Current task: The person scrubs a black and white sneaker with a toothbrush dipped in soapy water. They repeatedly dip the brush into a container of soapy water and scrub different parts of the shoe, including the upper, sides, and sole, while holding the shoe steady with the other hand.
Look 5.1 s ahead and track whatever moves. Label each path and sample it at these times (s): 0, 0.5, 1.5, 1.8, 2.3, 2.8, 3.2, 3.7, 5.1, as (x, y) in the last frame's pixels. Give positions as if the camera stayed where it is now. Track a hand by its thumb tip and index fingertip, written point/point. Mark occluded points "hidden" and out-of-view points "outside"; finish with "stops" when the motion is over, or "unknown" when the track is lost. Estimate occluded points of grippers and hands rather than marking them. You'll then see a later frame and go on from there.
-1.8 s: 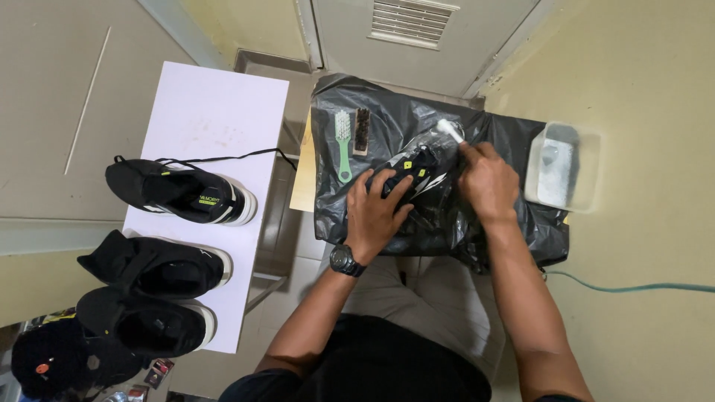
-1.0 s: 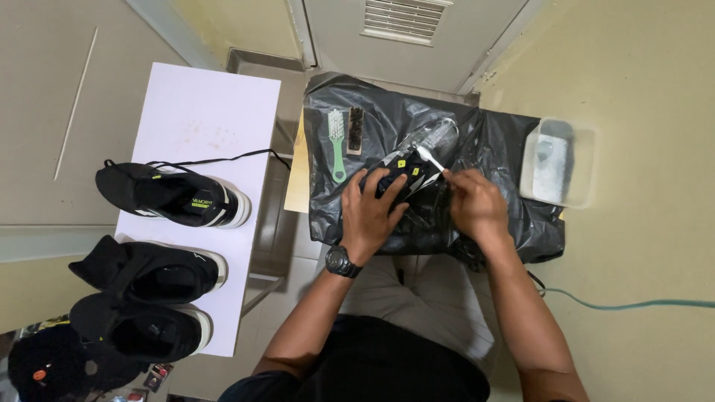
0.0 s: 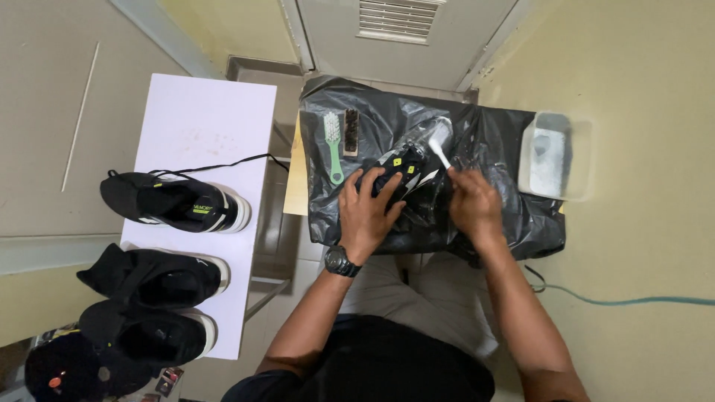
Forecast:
white and yellow toothbrush: (448, 166) (454, 165) (440, 189) (453, 165) (452, 163) (440, 188) (459, 147) (456, 150) (449, 157)
right hand: (459, 186)/(445, 175) (465, 188)/(454, 174) (450, 209)/(440, 196) (462, 189)/(452, 171) (463, 187)/(452, 170) (449, 210)/(436, 194) (468, 176)/(457, 153) (462, 177)/(453, 156) (460, 183)/(449, 163)

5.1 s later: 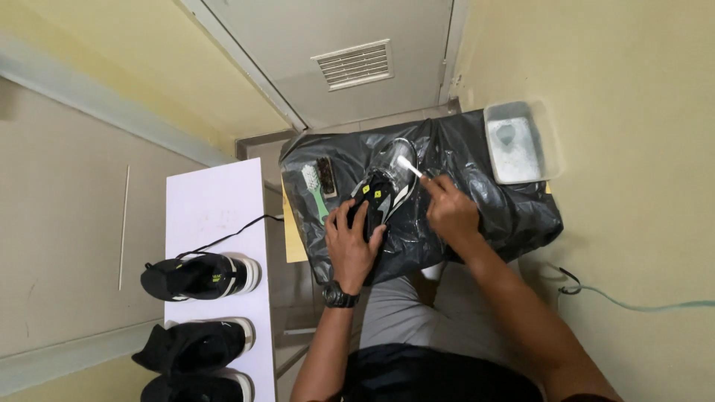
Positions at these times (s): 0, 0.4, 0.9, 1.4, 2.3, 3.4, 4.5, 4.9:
white and yellow toothbrush: (419, 174) (406, 207) (460, 176) (522, 142) (402, 233) (406, 233) (403, 234) (406, 240)
left hand: (383, 226)/(366, 204) (372, 217)/(363, 215) (379, 226)/(365, 209) (382, 240)/(364, 216) (400, 244)/(377, 206) (399, 246)/(380, 217) (400, 241)/(383, 205) (400, 247)/(381, 206)
right hand: (436, 195)/(421, 180) (421, 231)/(407, 215) (472, 198)/(460, 185) (528, 157)/(521, 147) (413, 249)/(405, 234) (419, 249)/(406, 238) (415, 254)/(406, 241) (419, 257)/(407, 246)

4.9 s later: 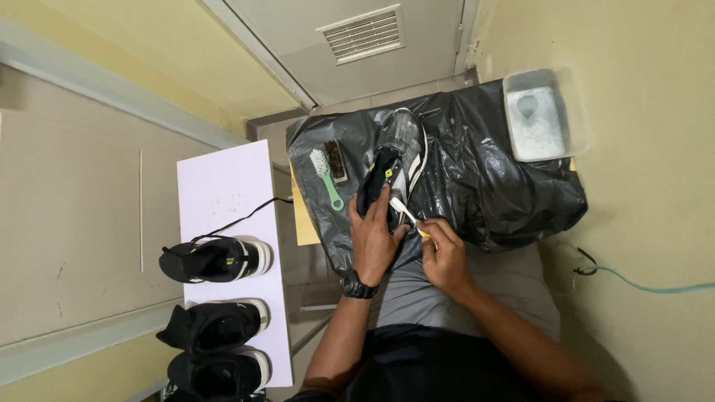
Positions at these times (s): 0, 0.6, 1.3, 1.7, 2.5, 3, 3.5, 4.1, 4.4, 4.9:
white and yellow toothbrush: (413, 220) (432, 150) (409, 205) (419, 179) (407, 207) (413, 192) (405, 203) (402, 224) (411, 196) (402, 236)
black and white sneaker with soapy toe: (393, 169) (393, 169) (393, 175) (395, 177) (400, 181) stops
left hand: (407, 227)/(386, 185) (414, 240)/(387, 186) (401, 151)/(410, 121) (397, 153)/(417, 121) (421, 123)/(422, 122) (421, 123)/(422, 121) (417, 123)/(421, 120) (410, 129)/(425, 117) stops
right hand: (426, 237)/(414, 226) (447, 173)/(435, 156) (430, 224)/(412, 213) (432, 203)/(420, 183) (426, 225)/(408, 215) (425, 207)/(411, 198) (418, 218)/(401, 208) (418, 238)/(405, 230) (426, 215)/(413, 203) (418, 251)/(404, 243)

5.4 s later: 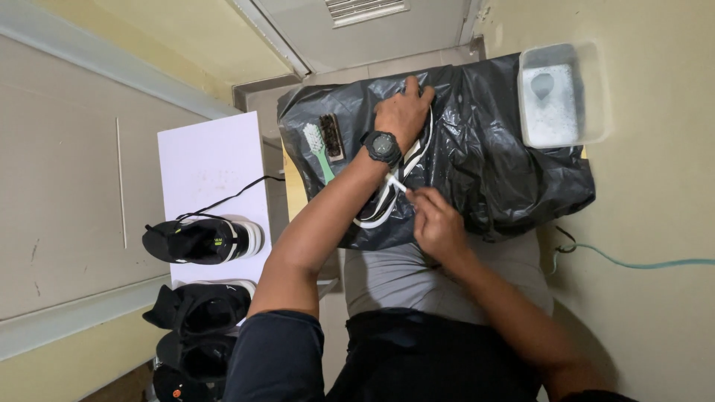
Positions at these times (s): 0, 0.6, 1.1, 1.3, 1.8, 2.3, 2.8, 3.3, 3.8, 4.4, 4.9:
white and yellow toothbrush: (407, 191) (397, 218) (399, 202) (401, 187) (402, 205) (404, 199) (405, 187) (403, 217) (403, 203) (408, 191) (412, 189)
right hand: (420, 207)/(406, 199) (412, 233)/(397, 225) (414, 220)/(397, 208) (411, 203)/(397, 193) (417, 222)/(401, 213) (418, 217)/(403, 207) (417, 202)/(402, 195) (424, 235)/(407, 221) (424, 223)/(407, 206) (423, 216)/(409, 197) (423, 211)/(412, 197)

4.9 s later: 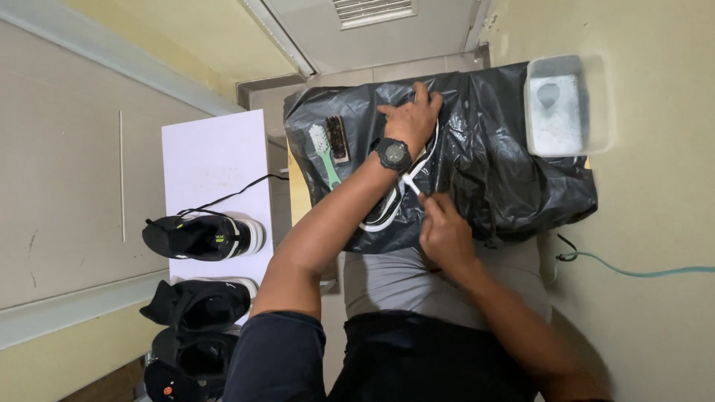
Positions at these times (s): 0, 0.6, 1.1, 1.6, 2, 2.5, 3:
white and yellow toothbrush: (419, 193) (407, 218) (425, 187) (399, 220) (422, 183) (432, 175) (508, 153)
left hand: (422, 109)/(433, 96) (424, 109)/(433, 96) (424, 108)/(433, 94) (423, 107)/(434, 93) (424, 104)/(434, 93) (422, 101)/(431, 94) (414, 144)/(425, 108)
right hand: (429, 215)/(418, 200) (416, 237)/(407, 222) (435, 209)/(424, 193) (412, 240)/(398, 225) (433, 209)/(422, 189) (442, 203)/(432, 179) (518, 187)/(509, 168)

